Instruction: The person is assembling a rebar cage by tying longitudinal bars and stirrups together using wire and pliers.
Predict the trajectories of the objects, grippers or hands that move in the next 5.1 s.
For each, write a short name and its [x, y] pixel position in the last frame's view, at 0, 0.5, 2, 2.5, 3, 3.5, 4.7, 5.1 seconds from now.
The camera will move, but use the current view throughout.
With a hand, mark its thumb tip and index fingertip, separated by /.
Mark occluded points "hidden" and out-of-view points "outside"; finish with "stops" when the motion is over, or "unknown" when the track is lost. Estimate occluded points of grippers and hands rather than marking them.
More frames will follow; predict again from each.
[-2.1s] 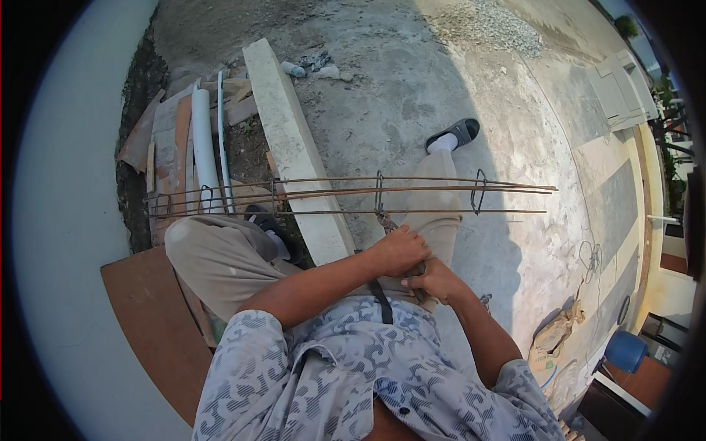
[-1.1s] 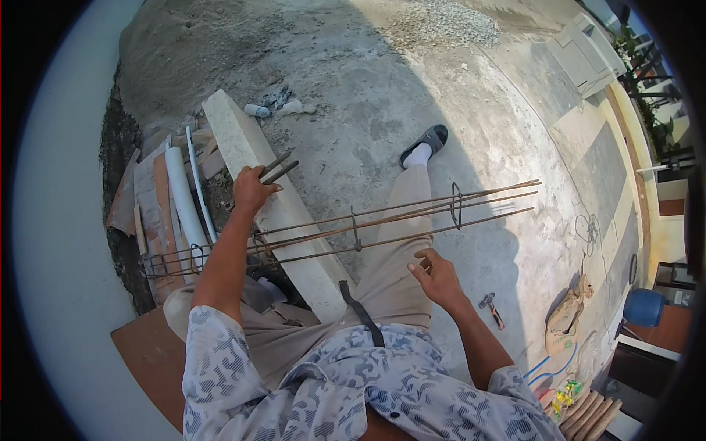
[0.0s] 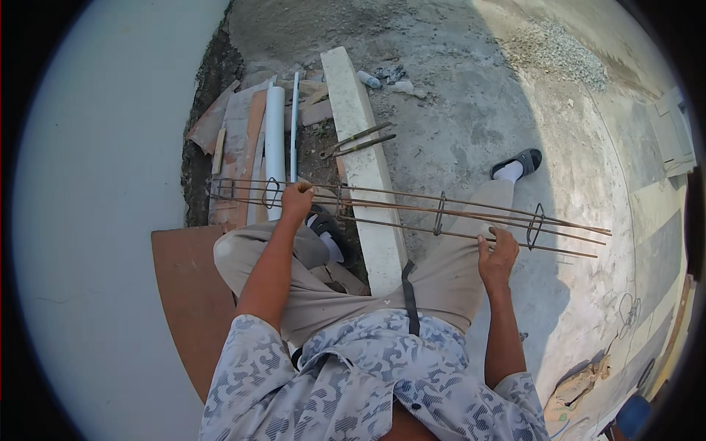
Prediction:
rebar cage with stirrups: [399, 211] [404, 209] [406, 207] [398, 207] [401, 209] [396, 206] [386, 208] [383, 206]
left hand: [312, 189]/[311, 187] [333, 196]/[328, 196] [337, 191]/[316, 180] [332, 191]/[321, 182] [329, 190]/[321, 184] [298, 198]/[292, 182] [309, 214]/[312, 190] [300, 211]/[304, 186]
right hand: [483, 240]/[492, 230] [478, 233]/[488, 228] [470, 228]/[471, 190] [472, 227]/[473, 191] [476, 226]/[471, 188] [476, 228]/[471, 191] [473, 227]/[468, 189] [475, 223]/[469, 184]

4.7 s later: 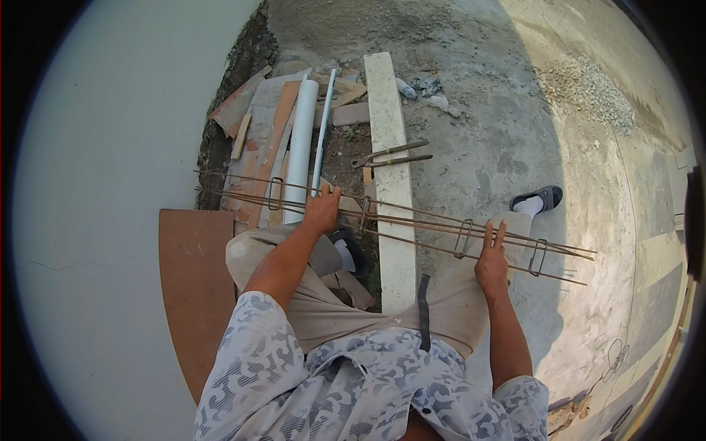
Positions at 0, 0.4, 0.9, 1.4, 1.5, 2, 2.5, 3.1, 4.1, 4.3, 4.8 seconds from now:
rebar cage with stirrups: [405, 224] [405, 223] [411, 225] [477, 221] [488, 221] [491, 215] [491, 225] [461, 223] [450, 220] [451, 220] [455, 222]
left hand: [328, 219]/[335, 195] [321, 216]/[329, 191] [322, 214]/[332, 191] [387, 218]/[396, 186] [409, 219]/[418, 187] [470, 231]/[476, 202] [479, 236]/[485, 210] [480, 236]/[484, 214] [487, 233]/[491, 214] stops
right hand: [489, 258]/[491, 220] [492, 255]/[493, 217] [501, 261]/[503, 223] [556, 258]/[568, 225] [568, 263]/[587, 235] [505, 232]/[498, 225] [517, 250]/[521, 250] [507, 244]/[510, 240] [454, 259]/[455, 254] [415, 242]/[417, 244] [443, 246]/[440, 240]

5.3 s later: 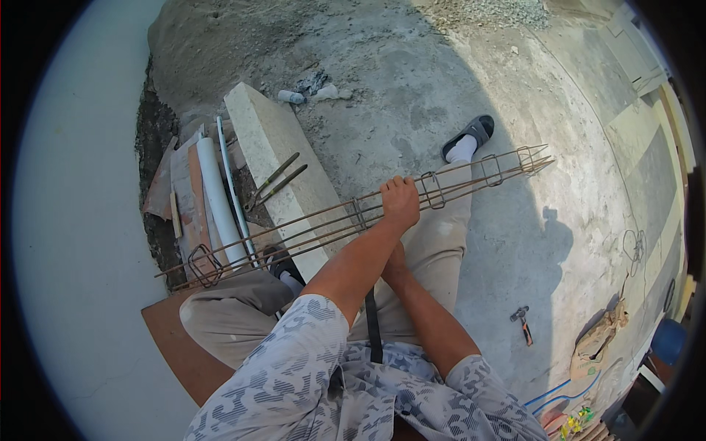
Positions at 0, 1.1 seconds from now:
rebar cage with stirrups: [370, 211] [343, 224]
left hand: [408, 205]/[405, 186] [322, 249]/[309, 231]
right hand: [362, 247]/[367, 236] [371, 233]/[376, 236]

